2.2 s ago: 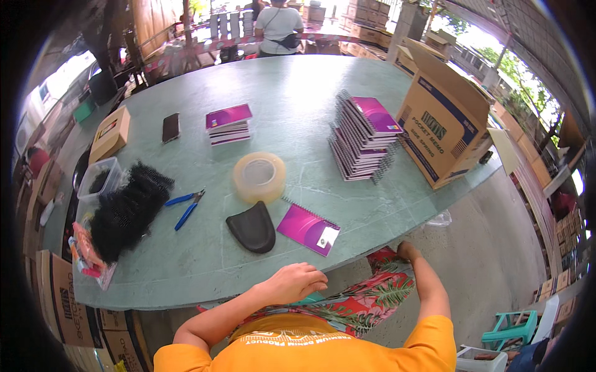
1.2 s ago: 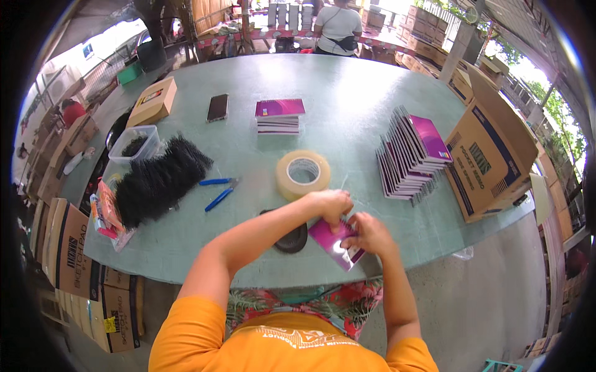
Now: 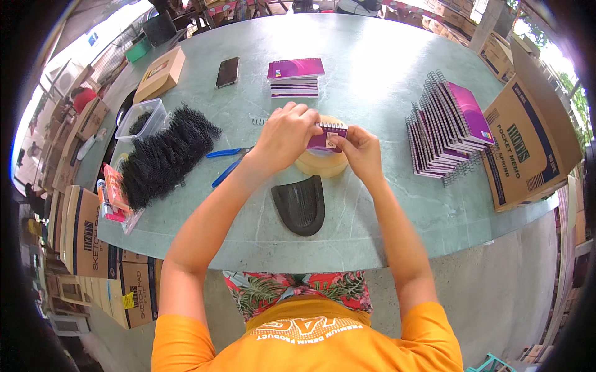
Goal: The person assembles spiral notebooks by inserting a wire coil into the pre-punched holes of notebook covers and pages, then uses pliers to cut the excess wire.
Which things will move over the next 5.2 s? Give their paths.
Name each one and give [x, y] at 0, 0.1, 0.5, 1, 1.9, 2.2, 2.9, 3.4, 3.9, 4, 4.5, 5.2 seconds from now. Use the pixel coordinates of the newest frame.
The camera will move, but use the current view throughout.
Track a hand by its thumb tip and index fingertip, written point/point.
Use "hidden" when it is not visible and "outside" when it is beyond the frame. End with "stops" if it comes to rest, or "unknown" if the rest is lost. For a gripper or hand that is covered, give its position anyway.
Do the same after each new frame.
purple pocket notebook: [312, 137] [318, 137] [324, 144] [308, 139] [344, 131] [480, 93] [470, 104] stops
purple pocket notebook: [295, 68] [295, 68] [295, 68] [295, 68] [295, 68] [295, 68] [300, 66] [342, 100] [315, 124] [314, 130] [312, 132] [313, 127]
black spiral wire coil: hidden hidden hidden hidden hidden hidden hidden hidden [219, 120] [231, 124] [229, 120] [226, 114]
left hand: [318, 133]/[315, 117] [322, 129]/[319, 115] [339, 140]/[336, 124] [343, 140]/[344, 130] [331, 155]/[332, 133] [333, 149]/[333, 126] [300, 81]/[299, 76] [319, 126]/[325, 120] [212, 130]/[212, 121] [218, 136]/[219, 126] [232, 113]/[240, 111] [203, 123]/[202, 122]
right hand: [329, 140]/[330, 134] [333, 144]/[335, 138] [341, 151]/[341, 145] [341, 151]/[341, 146] [346, 133]/[344, 129] [480, 69]/[486, 67] [478, 93]/[484, 82] [346, 81]/[338, 84] [311, 119]/[325, 118] [313, 127]/[326, 124] [308, 129]/[321, 125] [311, 121]/[323, 118]

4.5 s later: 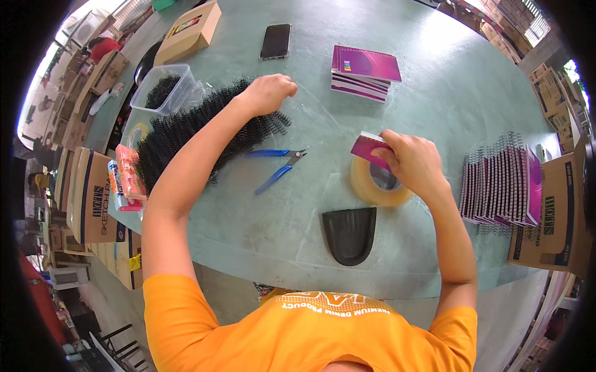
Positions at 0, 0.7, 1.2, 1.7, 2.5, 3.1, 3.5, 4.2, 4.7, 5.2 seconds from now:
purple pocket notebook: [376, 152] [378, 148] [380, 148] [385, 142] [389, 156] [389, 158] [387, 163] [394, 161] [390, 165] [395, 164]
black spiral wire coil: [275, 103] [273, 96] [327, 91] [318, 127] [326, 142] [326, 143] [333, 141] [326, 140] [335, 137] [362, 138]
black rubber pad: [349, 234] [349, 234] [349, 234] [349, 234] [349, 234] [349, 234] [349, 234] [357, 236] [349, 199] [376, 187]
left hand: [279, 95]/[289, 94] [242, 102]/[242, 101] [326, 97]/[335, 93] [324, 163]/[339, 161] [339, 147]/[342, 144] [355, 142]/[347, 137] [338, 157]/[329, 148] [350, 236]/[356, 202] [336, 186]/[363, 175] [360, 167]/[394, 157]
right hand: [375, 150]/[389, 149] [382, 143]/[395, 143] [374, 144]/[380, 137] [390, 137]/[386, 130] [383, 152]/[379, 141] [382, 154]/[373, 139] [374, 151]/[373, 139] [405, 164]/[406, 153] [396, 170]/[396, 157] [391, 175]/[392, 160]

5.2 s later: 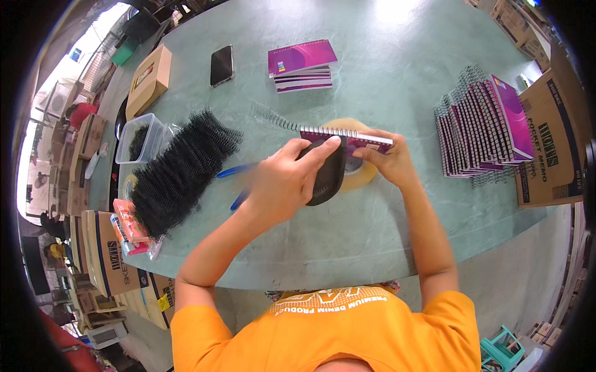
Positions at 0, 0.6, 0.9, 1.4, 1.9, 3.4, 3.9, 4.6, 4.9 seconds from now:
purple pocket notebook: [348, 142] [375, 146] [346, 149] [344, 145] [353, 148] [510, 102] [515, 117] stops
purple pocket notebook: [302, 57] [302, 57] [302, 57] [302, 57] [302, 57] [309, 54] [380, 107] [341, 134] [342, 127]
black spiral wire coil: [307, 129] [324, 141] [333, 147] [329, 135] [328, 136] [496, 99] [502, 116] stops
black rubber pad: [323, 172] [346, 125] [337, 220] stops
left hand: [305, 158]/[333, 138] [322, 119]/[338, 78] [351, 211]/[356, 187] [378, 148]/[379, 137] [368, 148]/[372, 142] [299, 66]/[297, 61] [352, 138]/[358, 137] [235, 139]/[242, 133] [223, 119]/[230, 113]
right hand: [353, 154]/[350, 139] [357, 155]/[350, 141] [360, 150]/[350, 134] [368, 151]/[362, 148] [361, 153]/[359, 142] [499, 122]/[503, 103] [384, 100]/[376, 97] [347, 136]/[349, 129] [350, 129]/[349, 123]

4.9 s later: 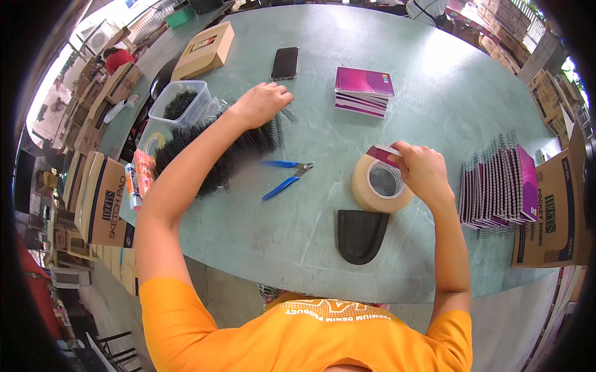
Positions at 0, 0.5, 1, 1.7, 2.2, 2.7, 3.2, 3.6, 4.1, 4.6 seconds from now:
purple pocket notebook: [387, 156] [391, 157] [391, 165] [401, 169] [391, 170] [385, 169] [387, 169] [412, 183] [388, 177] [379, 169]
black spiral wire coil: [277, 110] [336, 153] [342, 154] [339, 148] [342, 143] [356, 148] [363, 152] [365, 158] [367, 165] [367, 157]
black spiral wire coil: [290, 115] [318, 128] stops
black rubber pad: [361, 235] [361, 235] [361, 235] [361, 235] [354, 185] [359, 183] [381, 185] [388, 186] [359, 238] [359, 238]
left hand: [277, 113]/[284, 110] [345, 157]/[352, 145] [358, 153]/[354, 160] [365, 201]/[361, 185] [347, 185]/[358, 163] [347, 174]/[363, 156] [373, 179]/[395, 163] [387, 178]/[399, 153] [418, 177]/[429, 161] [411, 186]/[418, 177]
right hand: [393, 160]/[394, 155] [381, 151]/[380, 145] [385, 157]/[378, 152] [376, 161]/[376, 148] [395, 173]/[397, 162] [385, 178]/[387, 164] [384, 182]/[385, 167] [389, 181]/[387, 168] [398, 182]/[396, 171] [398, 183]/[394, 177]

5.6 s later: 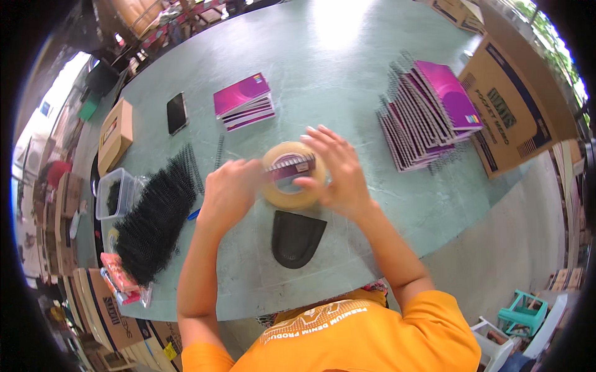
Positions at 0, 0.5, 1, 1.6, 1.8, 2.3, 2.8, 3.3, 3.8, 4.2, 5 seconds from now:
purple pocket notebook: [284, 170] [340, 158] [448, 93] [457, 92] stops
purple pocket notebook: [241, 94] [241, 94] [241, 94] [241, 94] [241, 94] [246, 94] [297, 137] [293, 147] stops
black spiral wire coil: [279, 166] [351, 163] [435, 95] [443, 95] stops
black spiral wire coil: [219, 153] [219, 153] [219, 153] [219, 153] [222, 152] [230, 148] [223, 140] [231, 150] [240, 160] [225, 148] [225, 148]
left hand: [256, 185]/[253, 172] [326, 211]/[330, 187] [330, 226]/[333, 205] [272, 177]/[273, 170] [233, 156]/[233, 152] [236, 160]/[225, 158] [222, 147]/[222, 140] [239, 157]/[239, 143] [255, 163]/[251, 155] [189, 107]/[171, 106] [249, 160]/[244, 146]
right hand: [300, 170]/[308, 139] [363, 185]/[367, 151] [453, 91]/[453, 80] [358, 62]/[348, 48] [269, 96]/[260, 92] [256, 109]/[251, 102] [301, 134]/[293, 126] [290, 154]/[284, 145] [282, 148]/[279, 143] [287, 161]/[281, 156] [284, 159]/[278, 155]

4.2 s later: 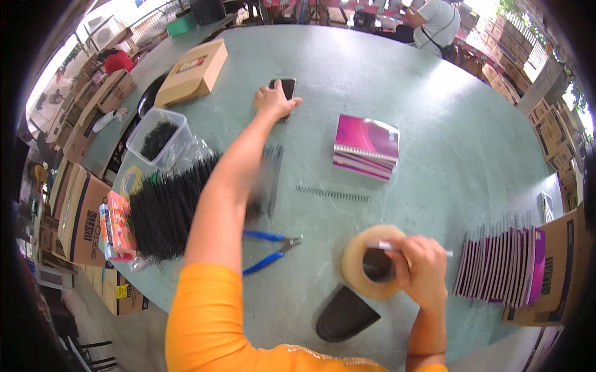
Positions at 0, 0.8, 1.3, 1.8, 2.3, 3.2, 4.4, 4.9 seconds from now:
purple pocket notebook: [405, 250] [407, 250] [389, 252] [390, 249] [391, 253] [389, 257] [391, 251] [393, 247]
black spiral wire coil: [333, 193] [333, 193] [342, 205] [343, 249] [335, 257] [335, 252] [332, 255] [338, 252]
blue-handled cutting pliers: [271, 248] [271, 248] [271, 248] [271, 248] [271, 248] [271, 248] [271, 248] [289, 267]
left hand: [295, 101]/[275, 86] [334, 206]/[337, 187] [351, 202]/[354, 192] [348, 244]/[350, 231] [350, 247]/[347, 232] [350, 244]/[344, 231] [290, 264]/[294, 237] [282, 282]/[293, 254]
right hand: [390, 252]/[388, 244] [390, 250]/[389, 243] [377, 249]/[373, 242] [375, 244]/[373, 233] [372, 250]/[368, 239] [358, 251]/[365, 238] [366, 244]/[370, 236] [365, 238]/[374, 233]

